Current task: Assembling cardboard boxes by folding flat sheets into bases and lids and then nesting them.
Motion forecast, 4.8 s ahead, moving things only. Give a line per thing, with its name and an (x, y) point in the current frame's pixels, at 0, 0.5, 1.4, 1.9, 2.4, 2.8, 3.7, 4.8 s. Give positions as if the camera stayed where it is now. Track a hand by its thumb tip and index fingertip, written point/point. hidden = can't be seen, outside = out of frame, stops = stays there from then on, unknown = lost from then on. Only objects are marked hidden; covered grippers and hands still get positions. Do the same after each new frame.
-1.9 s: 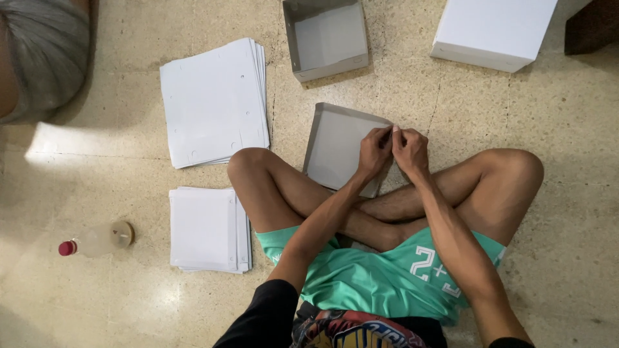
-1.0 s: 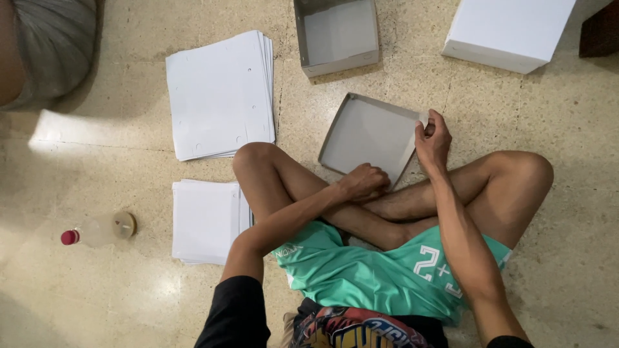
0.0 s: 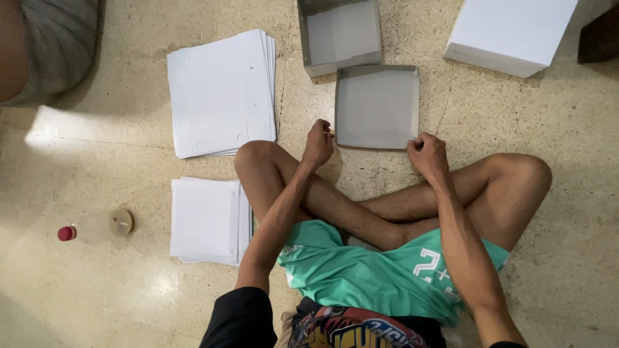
shallow cardboard lid, white outside and grey inside: (377, 107) (377, 113) (374, 113) (374, 113) (375, 112) (370, 111) (358, 111) (355, 110)
left hand: (327, 135)/(329, 127) (331, 141)/(327, 139) (332, 139)/(328, 137) (333, 140)/(327, 139) (332, 139)/(327, 138) (384, 167)/(383, 154) (385, 149)/(385, 147) (383, 149)/(389, 144)
right hand: (411, 144)/(417, 150) (403, 152)/(410, 162) (404, 152)/(411, 159) (404, 153)/(412, 158) (404, 153)/(412, 158) (399, 152)/(409, 158) (397, 139)/(395, 148) (391, 143)/(391, 149)

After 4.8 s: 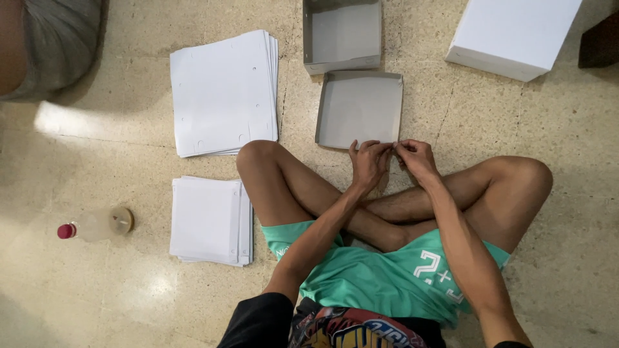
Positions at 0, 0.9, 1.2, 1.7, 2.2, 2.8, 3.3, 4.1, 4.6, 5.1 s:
shallow cardboard lid, white outside and grey inside: (360, 110) (356, 114) (361, 117) (373, 120) (379, 125) stops
left hand: (387, 150)/(392, 145) (385, 155)/(388, 147) (371, 148)/(369, 136) (334, 149)/(329, 147) (335, 150)/(332, 153) (334, 153)/(330, 159) (339, 154)/(331, 158) (341, 151)/(332, 158) (346, 163)/(332, 154) (339, 159)/(337, 158)
right hand: (395, 144)/(394, 150) (393, 149)/(394, 154) (399, 148)/(404, 159) (401, 155)/(409, 168) (408, 158)/(415, 169) (407, 158)/(415, 170) (408, 160)/(416, 171) (409, 159)/(415, 168) (402, 167)/(415, 164) (405, 161)/(417, 170)

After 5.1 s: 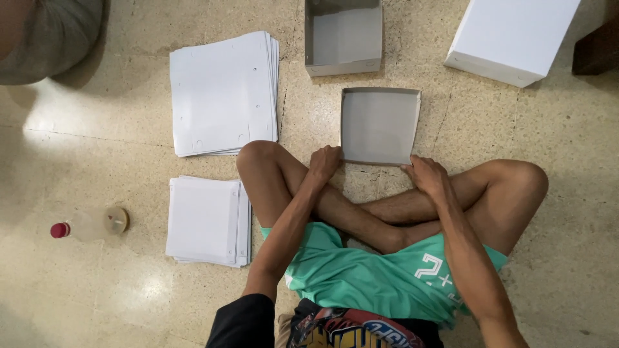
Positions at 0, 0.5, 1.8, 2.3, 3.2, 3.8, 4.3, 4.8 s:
shallow cardboard lid, white outside and grey inside: (380, 127) (382, 126) (380, 128) (379, 132) (377, 135) (380, 145) (382, 149) (382, 150)
left hand: (339, 161)/(337, 160) (340, 163)/(340, 159) (341, 157)/(334, 164) (339, 160)/(333, 164) (346, 109)/(334, 96) (346, 105)/(354, 99) (347, 111)/(356, 108) (346, 114)/(353, 111)
right hand: (405, 164)/(417, 173) (405, 166)/(414, 169) (413, 162)/(419, 174) (414, 164)/(420, 176) (406, 110)/(427, 96) (420, 110)/(414, 104) (424, 115)/(411, 110) (423, 117)/(412, 111)

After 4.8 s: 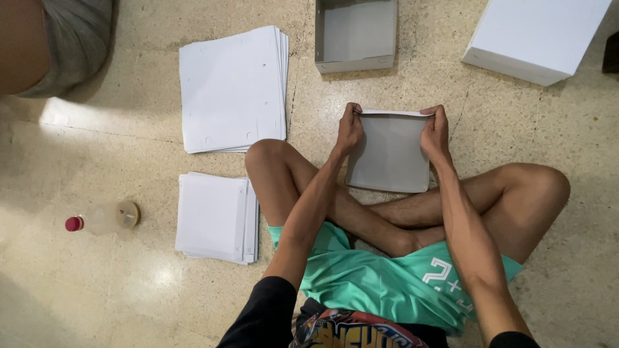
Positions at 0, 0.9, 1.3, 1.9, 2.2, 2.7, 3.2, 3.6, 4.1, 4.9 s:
shallow cardboard lid, white outside and grey inside: (391, 152) (393, 146) (398, 132) (433, 115) (465, 102) (487, 85) (477, 86) (452, 88) (393, 101) (385, 104)
deep grey cardboard box base: (356, 31) (356, 31) (356, 31) (356, 31) (356, 31) (357, 24) (390, 107) (387, 111) stops
left hand: (353, 114)/(362, 111) (360, 113)/(355, 100) (352, 123)/(353, 105) (413, 133)/(416, 128) (435, 111)/(423, 105) (379, 75)/(382, 57) (411, 151)/(415, 145) (398, 140)/(400, 132) (354, 139)/(347, 134) (350, 144)/(346, 140)
right hand: (435, 118)/(423, 112) (437, 116)/(430, 105) (445, 106)/(441, 94) (425, 138)/(398, 138) (451, 126)/(433, 130) (476, 126)/(452, 113) (474, 127)/(451, 115) (481, 117)/(463, 117) (429, 103)/(437, 103) (419, 120)/(431, 100)

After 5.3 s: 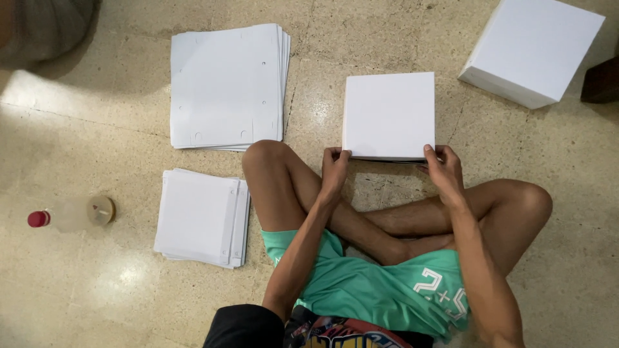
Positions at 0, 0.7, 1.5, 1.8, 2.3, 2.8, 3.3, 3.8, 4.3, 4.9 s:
shallow cardboard lid, white outside and grey inside: (390, 115) (391, 115) (394, 120) (394, 119) (394, 118) (386, 122) (392, 119) (398, 124) stops
left hand: (351, 152)/(343, 151) (349, 152)/(346, 152) (350, 153)/(348, 154) (349, 153)/(349, 154) (347, 153)/(344, 152) (355, 147)/(333, 142) (355, 126)/(346, 111) (356, 116)/(353, 104) (356, 117)/(354, 111) (365, 136)/(349, 129)
right hand: (427, 145)/(428, 151) (427, 152)/(430, 163) (430, 158)/(432, 164) (427, 158)/(429, 163) (424, 159)/(426, 164) (387, 181)/(382, 188) (407, 140)/(417, 126) (419, 133)/(434, 111) (427, 141)/(442, 120) (439, 154)/(440, 141)

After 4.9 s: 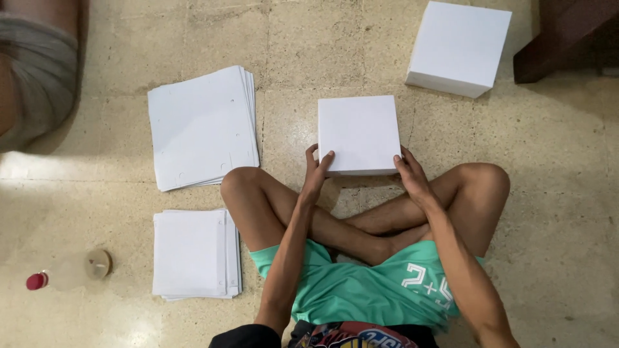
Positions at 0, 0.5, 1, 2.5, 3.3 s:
shallow cardboard lid, white outside and grey inside: (359, 134) (370, 129) (429, 77) (470, 3) (477, 2)
left hand: (330, 151)/(317, 147) (340, 151)/(326, 142) (390, 101)/(372, 89) (441, 28)/(417, 32) (443, 28)/(420, 34)
right hand: (394, 154)/(397, 144) (408, 154)/(407, 147) (468, 115)/(465, 109) (519, 26)/(510, 37) (526, 20)/(517, 36)

